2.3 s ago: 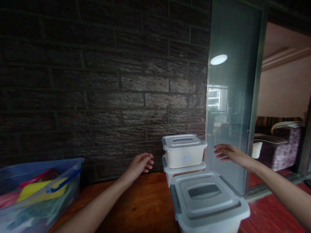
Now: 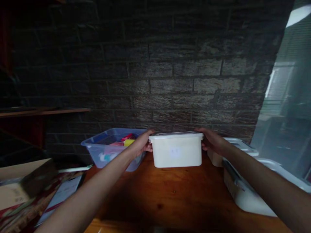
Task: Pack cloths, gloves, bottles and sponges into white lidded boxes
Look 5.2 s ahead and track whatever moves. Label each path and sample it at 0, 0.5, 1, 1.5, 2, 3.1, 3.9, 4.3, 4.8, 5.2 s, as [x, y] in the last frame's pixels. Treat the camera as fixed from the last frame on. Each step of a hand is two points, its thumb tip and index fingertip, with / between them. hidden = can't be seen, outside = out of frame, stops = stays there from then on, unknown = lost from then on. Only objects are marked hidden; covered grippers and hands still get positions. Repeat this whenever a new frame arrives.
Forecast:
white plastic box: [177, 151] [173, 164] [177, 166] [176, 166] [176, 167] [175, 171] [175, 171] [175, 167] stops
white box lid with gray handle: [176, 135] [172, 148] [177, 151] [177, 153] [177, 153] [176, 159] [177, 159] [176, 158] [176, 156] [177, 145]
left hand: [156, 132]/[156, 139] [153, 143]/[159, 147] [152, 147]/[159, 153] [151, 150]/[159, 151] [152, 152]/[159, 152] [159, 155]/[161, 154] [154, 158]/[155, 167] [154, 155]/[155, 148] [155, 151]/[156, 153] [152, 139]/[155, 138]
right hand: [196, 130]/[196, 134] [199, 143]/[192, 145] [202, 150]/[195, 152] [202, 151]/[195, 152] [203, 152]/[196, 151] [195, 156]/[194, 153] [199, 158]/[197, 165] [200, 157]/[198, 152] [198, 155]/[195, 153] [204, 143]/[199, 141]

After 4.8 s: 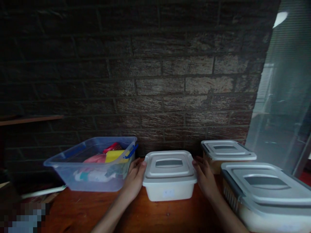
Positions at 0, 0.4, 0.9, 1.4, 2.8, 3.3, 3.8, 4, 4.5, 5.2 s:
white box lid with gray handle: [170, 166] [170, 155] [220, 133] [275, 166] [242, 171] stops
light green cleaning cloth: [113, 170] [113, 170] [113, 170] [113, 170] hidden hidden hidden [110, 160] [117, 136] [170, 147]
left hand: [144, 162]/[147, 162] [137, 150]/[143, 147] [174, 137]/[174, 134] [230, 165]/[239, 167] [154, 154]/[157, 154] [114, 158]/[113, 157] [118, 157]/[118, 154] [115, 154]/[113, 153] [114, 109]/[113, 113] [167, 142]/[165, 135]
right hand: [194, 162]/[191, 160] [202, 151]/[195, 147] [260, 142]/[258, 138] outside/[309, 164] unknown

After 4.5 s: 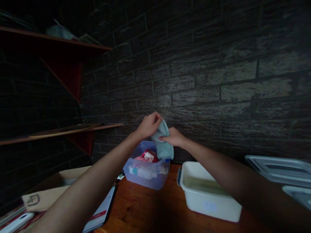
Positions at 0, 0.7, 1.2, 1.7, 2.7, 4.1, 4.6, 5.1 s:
light green cleaning cloth: [163, 140] [220, 154] [222, 151] [212, 154] [208, 149] [206, 152] [207, 147] [205, 149]
left hand: [162, 119]/[160, 122] [208, 150]/[205, 143] [205, 145]/[204, 147] [179, 131]/[181, 137] [172, 130]/[172, 132] [177, 132]/[178, 135] [173, 130]/[172, 131] [174, 130]/[174, 132]
right hand: [158, 139]/[160, 138] [209, 133]/[207, 128] [208, 142]/[210, 146] [233, 129]/[229, 133] [234, 127]/[229, 133] unknown

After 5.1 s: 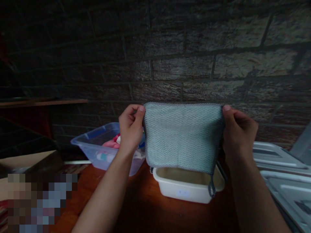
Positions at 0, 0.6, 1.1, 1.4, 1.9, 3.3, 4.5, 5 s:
light green cleaning cloth: [182, 137] [181, 136] [185, 140] [180, 136] [187, 146] [152, 155] [184, 138] [193, 133]
left hand: [145, 109]/[146, 112] [144, 107]/[145, 111] [145, 109]/[147, 114] [144, 109]/[145, 109] [147, 109]/[147, 111] [148, 111]/[158, 115] [148, 111]/[151, 112] [157, 105]/[160, 103]
right hand: [227, 108]/[219, 115] [225, 108]/[218, 116] [227, 109]/[221, 116] [226, 107]/[218, 114] [218, 114]/[215, 120] [172, 148]/[173, 142] [229, 107]/[225, 121] [242, 104]/[233, 118]

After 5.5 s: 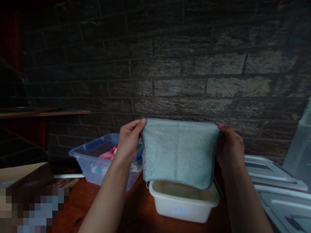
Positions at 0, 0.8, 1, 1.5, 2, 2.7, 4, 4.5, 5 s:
light green cleaning cloth: [179, 152] [181, 152] [180, 150] [183, 152] [183, 153] [183, 151] [195, 167] [171, 155] [179, 145]
left hand: [147, 121]/[148, 122] [146, 121]/[147, 120] [147, 121]/[148, 121] [148, 121]/[150, 121] [149, 122]/[151, 122] [152, 123]/[154, 121] [187, 164]/[192, 157] [162, 127]/[165, 125] [163, 128]/[164, 129]

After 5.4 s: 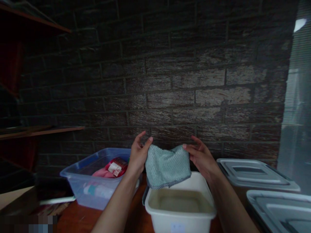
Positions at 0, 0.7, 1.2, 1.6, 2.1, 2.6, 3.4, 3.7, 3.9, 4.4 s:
light green cleaning cloth: [168, 166] [171, 154] [169, 161] [169, 169] [166, 185] [173, 189] [176, 187] [177, 184] [176, 184] [174, 184]
left hand: [153, 138]/[147, 132] [150, 148]/[150, 143] [143, 150]/[141, 153] [143, 167]/[140, 160] [142, 178]/[143, 174] [146, 182]/[149, 171] [152, 175]/[154, 169] [150, 170]/[152, 171] [150, 168]/[150, 162] [150, 167]/[151, 162]
right hand: [186, 144]/[190, 136] [194, 143]/[194, 138] [195, 147]/[197, 151] [197, 160]/[204, 164] [197, 175]/[197, 174] [200, 183]/[196, 171] [201, 176]/[203, 164] [205, 175]/[204, 166] [203, 175]/[202, 167] [203, 175]/[203, 177]

